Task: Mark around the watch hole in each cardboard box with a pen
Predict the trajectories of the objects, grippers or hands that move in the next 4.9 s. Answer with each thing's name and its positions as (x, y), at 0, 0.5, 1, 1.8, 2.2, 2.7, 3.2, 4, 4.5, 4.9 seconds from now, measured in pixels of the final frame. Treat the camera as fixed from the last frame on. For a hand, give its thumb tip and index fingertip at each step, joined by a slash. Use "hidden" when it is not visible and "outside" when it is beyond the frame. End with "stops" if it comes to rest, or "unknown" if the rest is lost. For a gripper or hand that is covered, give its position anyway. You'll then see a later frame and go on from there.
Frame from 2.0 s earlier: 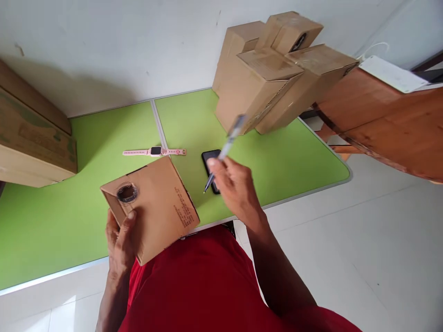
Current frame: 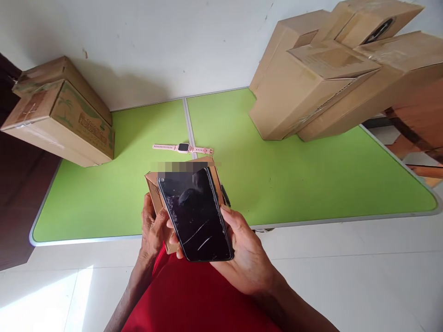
black smartphone: (195, 214) (188, 216) (195, 215) (215, 199) (250, 169) stops
flat cardboard box with white label and round hole: hidden hidden (156, 190) (172, 206) (186, 205) (190, 205) (190, 206) (76, 187) (66, 165) (101, 163)
right hand: (216, 198)/(180, 225) (208, 205)/(179, 214) (215, 203)/(192, 207) (234, 189)/(201, 192) (261, 153)/(242, 160) unknown

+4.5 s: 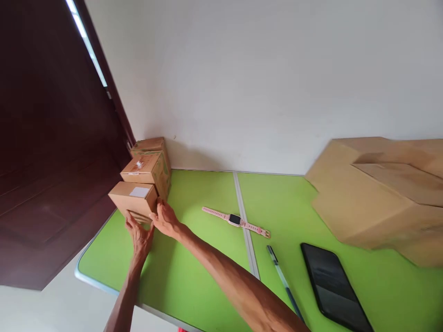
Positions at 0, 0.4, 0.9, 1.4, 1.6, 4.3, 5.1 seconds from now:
taped cardboard box with torn corner hole: (374, 205) (374, 205) (374, 205) (331, 202) (347, 196) (222, 245) outside
left hand: (156, 217)/(127, 211) (165, 216)/(131, 207) (348, 189)/(329, 177) (338, 193)/(329, 188) (352, 186)/(349, 192) unknown
right hand: (145, 214)/(147, 203) (149, 203)/(155, 197) (441, 218)/outside (369, 225)/(383, 211) (365, 214)/(368, 198) (270, 252)/(262, 229) (269, 287)/(245, 259)

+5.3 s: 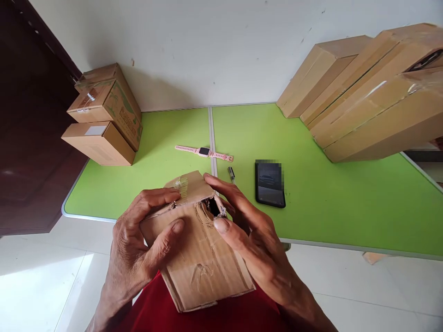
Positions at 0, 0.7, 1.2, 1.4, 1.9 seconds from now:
grey and black pen: (231, 173) (231, 173) (235, 186) (284, 176) (318, 271)
taped cardboard box with torn corner hole: (199, 244) (190, 243) (189, 240) (192, 245) (200, 245)
left hand: (181, 218)/(180, 204) (175, 216)/(162, 209) (180, 212)/(169, 198) (190, 222)/(183, 201) (198, 214)/(200, 196)
right hand: (214, 218)/(206, 179) (218, 189)/(206, 177) (240, 195)/(241, 201) (250, 178)/(253, 185) (269, 247)/(258, 227)

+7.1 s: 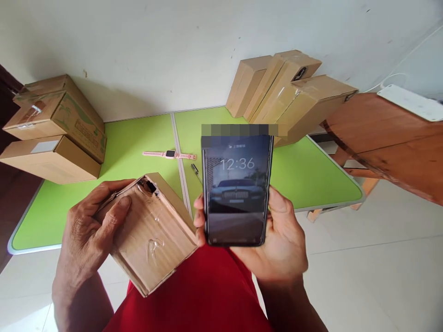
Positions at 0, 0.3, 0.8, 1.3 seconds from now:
black smartphone: (236, 190) (229, 169) (232, 171) (230, 173)
taped cardboard box with torn corner hole: (149, 232) (153, 233) (158, 222) (153, 203)
left hand: (132, 195)/(135, 183) (132, 193)/(137, 181) (134, 182)/(143, 177) (118, 179)/(132, 176)
right hand: (262, 177)/(213, 188) (235, 162)/(223, 167) (234, 165)/(236, 170) (229, 171)/(235, 170)

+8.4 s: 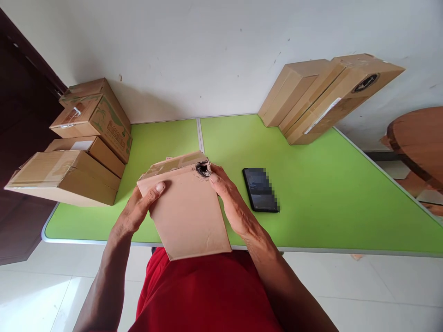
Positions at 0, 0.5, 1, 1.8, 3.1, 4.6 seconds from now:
grey and black pen: hidden hidden (228, 181) (228, 181) (291, 209) (241, 193)
smooth cardboard box with corner hole: (187, 207) (207, 241) (219, 253) (212, 245) (201, 241) (203, 248)
left hand: (160, 182)/(163, 171) (185, 207)/(186, 202) (218, 216)/(230, 206) (212, 226)/(213, 186) (202, 223)/(209, 184) (205, 222)/(203, 184)
right hand: (209, 172)/(195, 163) (229, 198)/(214, 188) (225, 202)/(214, 186) (230, 202)/(216, 192) (238, 196)/(230, 200) (250, 195)/(268, 190)

